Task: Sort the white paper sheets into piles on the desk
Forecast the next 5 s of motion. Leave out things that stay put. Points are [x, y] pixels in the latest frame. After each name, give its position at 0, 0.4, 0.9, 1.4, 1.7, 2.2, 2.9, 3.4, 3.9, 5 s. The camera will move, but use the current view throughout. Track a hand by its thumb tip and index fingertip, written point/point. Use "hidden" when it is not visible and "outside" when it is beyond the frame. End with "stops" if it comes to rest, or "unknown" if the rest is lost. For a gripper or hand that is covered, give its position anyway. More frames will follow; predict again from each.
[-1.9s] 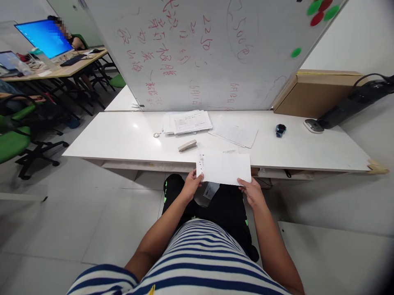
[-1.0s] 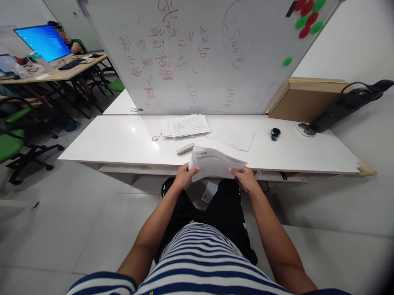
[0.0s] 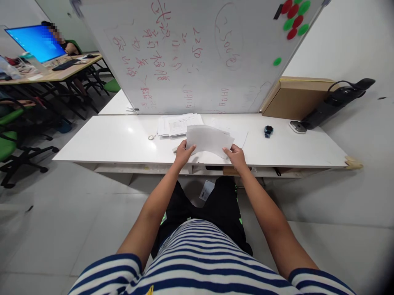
bunch of white paper sheets: [209, 143] [211, 145] [210, 146] [208, 148] [217, 162] [213, 168] [206, 166] stops
beige stapler: [175, 151] [175, 151] [175, 151] [175, 151] [175, 151] [185, 149] stops
left hand: [195, 147]/[192, 143] [195, 144]/[192, 138] [199, 144]/[198, 142] [201, 148]/[200, 148] [196, 143]/[196, 144] [187, 144]/[188, 148] [188, 146]/[188, 147] [189, 141]/[189, 145] [195, 143]/[193, 145] [180, 129]/[183, 135]
right hand: [223, 149]/[223, 145] [224, 149]/[224, 140] [222, 143]/[221, 141] [220, 150]/[219, 148] [229, 167]/[229, 166] [223, 175]/[224, 176] [216, 173]/[216, 173] [215, 173]/[216, 173] [214, 173]/[214, 173] [218, 171]/[218, 171]

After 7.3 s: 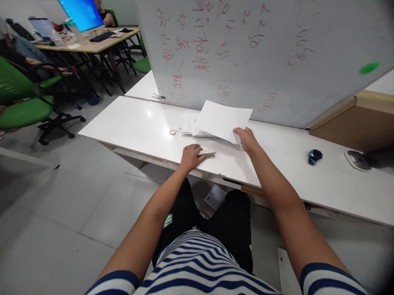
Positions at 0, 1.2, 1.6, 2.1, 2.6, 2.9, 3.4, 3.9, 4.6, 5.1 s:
bunch of white paper sheets: [223, 121] [203, 124] [199, 124] stops
bunch of white sheets with printed table: hidden hidden hidden [253, 144] [258, 154] [257, 154] [250, 164] [240, 173] [245, 175] [244, 174]
left hand: [207, 156]/[203, 151] [206, 155]/[203, 151] [206, 156]/[203, 151] [206, 156]/[203, 151] [205, 155]/[203, 149] [205, 156]/[202, 150] [206, 159]/[204, 145] [222, 179]/[229, 169] stops
right hand: [233, 131]/[233, 130] [220, 124]/[228, 120] [215, 123]/[220, 122] [244, 151]/[248, 142] [251, 152]/[247, 150] [251, 151]/[248, 151] [250, 170]/[248, 164] [245, 165]/[243, 160] [254, 155]/[251, 155] [259, 155]/[255, 154]

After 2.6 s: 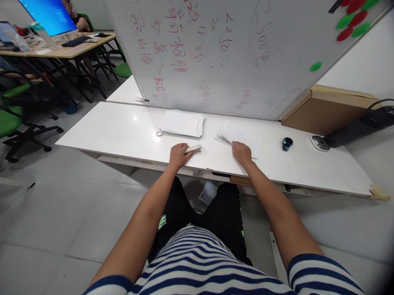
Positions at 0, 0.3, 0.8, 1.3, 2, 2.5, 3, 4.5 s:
bunch of white sheets with printed table: [241, 146] [240, 146] [233, 155] [226, 164] [231, 166] stops
left hand: [194, 152]/[191, 147] [193, 152]/[190, 147] [194, 155]/[191, 142] [211, 172]/[216, 163] stops
right hand: [234, 145]/[232, 143] [234, 144]/[232, 144] [234, 160]/[232, 156] [230, 156]/[228, 153] [238, 147]/[236, 148] [241, 146]/[238, 146] [221, 167]/[220, 167] [236, 147]/[236, 143]

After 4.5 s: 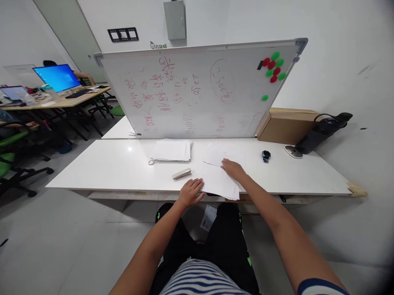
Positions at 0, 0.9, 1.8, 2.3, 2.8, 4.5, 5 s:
bunch of white sheets with printed table: [219, 184] [219, 184] [215, 183] [216, 193] [213, 181] [220, 189] [212, 197]
left hand: [203, 193]/[205, 183] [204, 194]/[205, 183] [199, 192]/[200, 192] [194, 203]/[197, 200] [192, 186]/[193, 184] [202, 189]/[201, 189] [183, 167]/[183, 165]
right hand: [223, 166]/[222, 162] [224, 162]/[226, 163] [232, 195]/[232, 191] [229, 197]/[227, 196] [228, 186]/[226, 181] unknown

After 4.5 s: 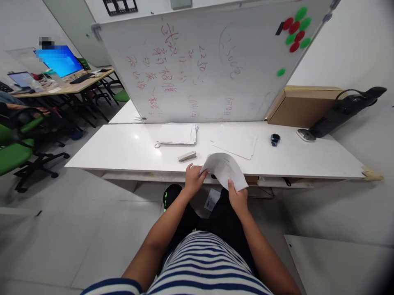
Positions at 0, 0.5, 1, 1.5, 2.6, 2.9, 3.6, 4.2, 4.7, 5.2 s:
bunch of white sheets with printed table: [224, 169] [216, 177] [211, 176] [211, 176] [208, 177] [208, 176] [209, 177] [229, 188] stops
left hand: [206, 169]/[205, 169] [188, 149]/[188, 147] [190, 152]/[193, 148] [189, 153]/[192, 149] [192, 153]/[194, 151] stops

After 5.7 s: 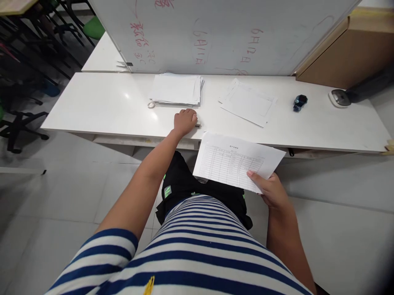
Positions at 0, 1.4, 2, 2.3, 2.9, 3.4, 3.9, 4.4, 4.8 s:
beige stapler: [195, 125] [189, 120] [190, 118] [190, 117] [190, 117] [190, 118] [189, 116] [196, 118] [196, 118]
bunch of white sheets with printed table: [236, 162] [171, 88] [176, 87] stops
white paper sheet: [248, 103] [248, 103] [248, 103] [248, 101] [244, 105] [241, 104] [235, 101] [228, 112] [202, 128]
left hand: [194, 116]/[196, 114] [186, 123]/[185, 113] [185, 123]/[183, 116] [185, 122]/[183, 115] [185, 122]/[183, 116] [185, 122]/[183, 116] [186, 122]/[182, 115] [191, 124]/[189, 113] [196, 136]/[197, 132]
right hand: [248, 172]/[247, 163] [182, 85]/[186, 89] [227, 108]/[232, 97] [236, 113]/[233, 112] [228, 114]/[232, 106] [230, 111]/[231, 107] [237, 107]/[236, 105] [219, 129]/[221, 113] [214, 140]/[213, 125]

